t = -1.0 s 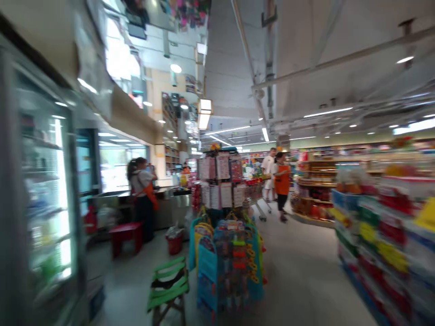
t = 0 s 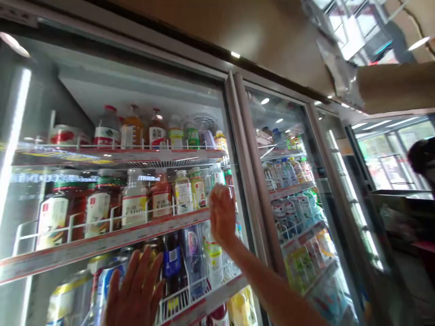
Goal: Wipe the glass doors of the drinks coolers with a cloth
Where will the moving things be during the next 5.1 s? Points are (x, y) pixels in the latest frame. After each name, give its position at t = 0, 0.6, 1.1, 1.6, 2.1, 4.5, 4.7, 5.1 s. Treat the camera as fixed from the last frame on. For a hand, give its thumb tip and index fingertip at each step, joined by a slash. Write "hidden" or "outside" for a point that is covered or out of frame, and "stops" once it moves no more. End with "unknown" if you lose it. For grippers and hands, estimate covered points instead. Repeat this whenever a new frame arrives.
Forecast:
small beige cloth: (218, 194) (245, 279) (236, 233) (190, 282) (156, 322) outside (158, 323) outside
left hand: (163, 284)/(161, 259) (162, 284)/(160, 260) (98, 324)/(91, 299) outside outside outside/(77, 311) outside/(160, 317) outside/(149, 323)
right hand: (217, 219)/(214, 201) (245, 284)/(240, 265) (212, 274)/(202, 255) (192, 304)/(186, 277) outside/(153, 313) (227, 272)/(222, 253) (224, 275)/(219, 255) (226, 275)/(220, 257)

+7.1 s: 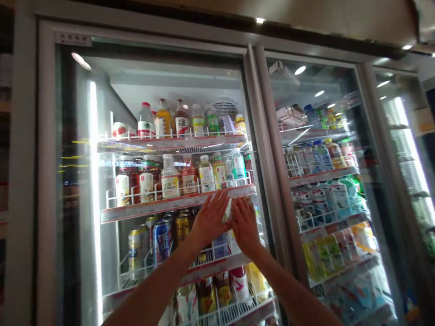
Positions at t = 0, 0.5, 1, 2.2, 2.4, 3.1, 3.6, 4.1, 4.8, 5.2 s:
small beige cloth: (228, 211) (204, 196) (228, 150) (76, 249) (109, 285) (235, 253) (242, 290) (185, 306) outside (159, 253)
left hand: (230, 224)/(227, 200) (176, 223)/(164, 204) (151, 211)/(135, 194) (51, 298)/(26, 280) (61, 323)/(41, 302) (187, 293)/(180, 272) (189, 298)/(186, 278) outside/(147, 316) outside/(102, 319) (166, 286)/(155, 265)
right hand: (238, 221)/(236, 205) (208, 196)/(200, 181) (216, 158)/(215, 142) (76, 277)/(56, 266) (115, 296)/(96, 292) (234, 264)/(225, 253) (246, 291)/(234, 281) (191, 319)/(176, 313) outside (164, 275)/(158, 254)

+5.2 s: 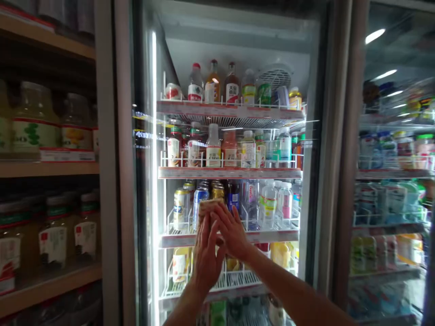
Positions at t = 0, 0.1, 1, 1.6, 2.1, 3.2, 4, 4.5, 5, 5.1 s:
small beige cloth: (210, 209) (213, 204) (196, 207) (215, 184) hidden (291, 126) (254, 118) (229, 113) (211, 108) (180, 100)
left hand: (216, 237)/(211, 218) (218, 216)/(214, 200) (205, 220)/(203, 207) (224, 199)/(222, 183) unknown
right hand: (213, 229)/(210, 210) (244, 220)/(244, 203) (266, 211)/(266, 197) (295, 209)/(295, 191) (324, 214)/(328, 194) (321, 177)/(331, 158) (291, 153)/(294, 137) (292, 155)/(292, 141) (293, 156)/(295, 140) (292, 155)/(296, 139)

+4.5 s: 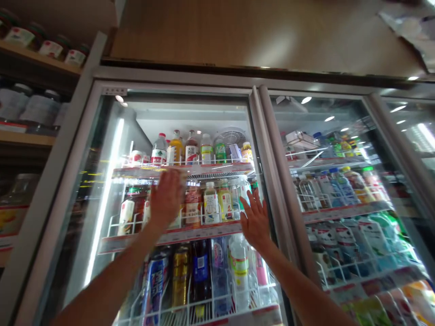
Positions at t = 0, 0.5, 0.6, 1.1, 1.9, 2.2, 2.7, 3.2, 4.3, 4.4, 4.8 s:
small beige cloth: (176, 179) (155, 180) (125, 177) (170, 174) (179, 198) (183, 207) (144, 203) (135, 187) (250, 225) (248, 258) (226, 274)
left hand: (181, 189)/(179, 176) (181, 193)/(182, 180) (144, 178)/(134, 169) (175, 183)/(173, 171) unknown
right hand: (243, 212)/(240, 197) (243, 212)/(241, 197) (242, 212)/(240, 196) (247, 212)/(248, 194) (244, 213)/(245, 196) (247, 212)/(246, 196) (247, 219)/(245, 203) (250, 225)/(249, 206) (273, 240)/(273, 218) (264, 244)/(261, 222) (237, 249)/(230, 230)

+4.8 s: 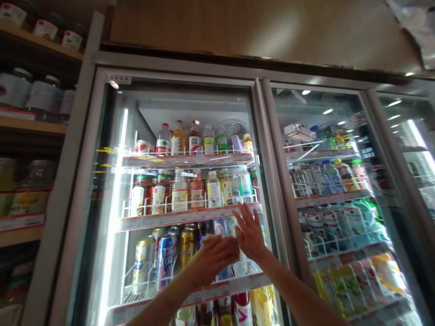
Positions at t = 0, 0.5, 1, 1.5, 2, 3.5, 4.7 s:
small beige cloth: (228, 246) (193, 246) (136, 223) (136, 246) (218, 256) (240, 219) (193, 225)
left hand: (223, 253)/(237, 248) (183, 255)/(199, 248) (143, 244)/(155, 230) (140, 265)/(151, 248) (213, 271)/(224, 260) (242, 239)/(253, 229) (184, 224)/(197, 219)
right hand: (238, 226)/(232, 211) (232, 230)/(227, 215) (233, 231)/(227, 217) (223, 247)/(214, 232) (237, 253)/(228, 237) (269, 245)/(265, 227) (229, 229)/(223, 214)

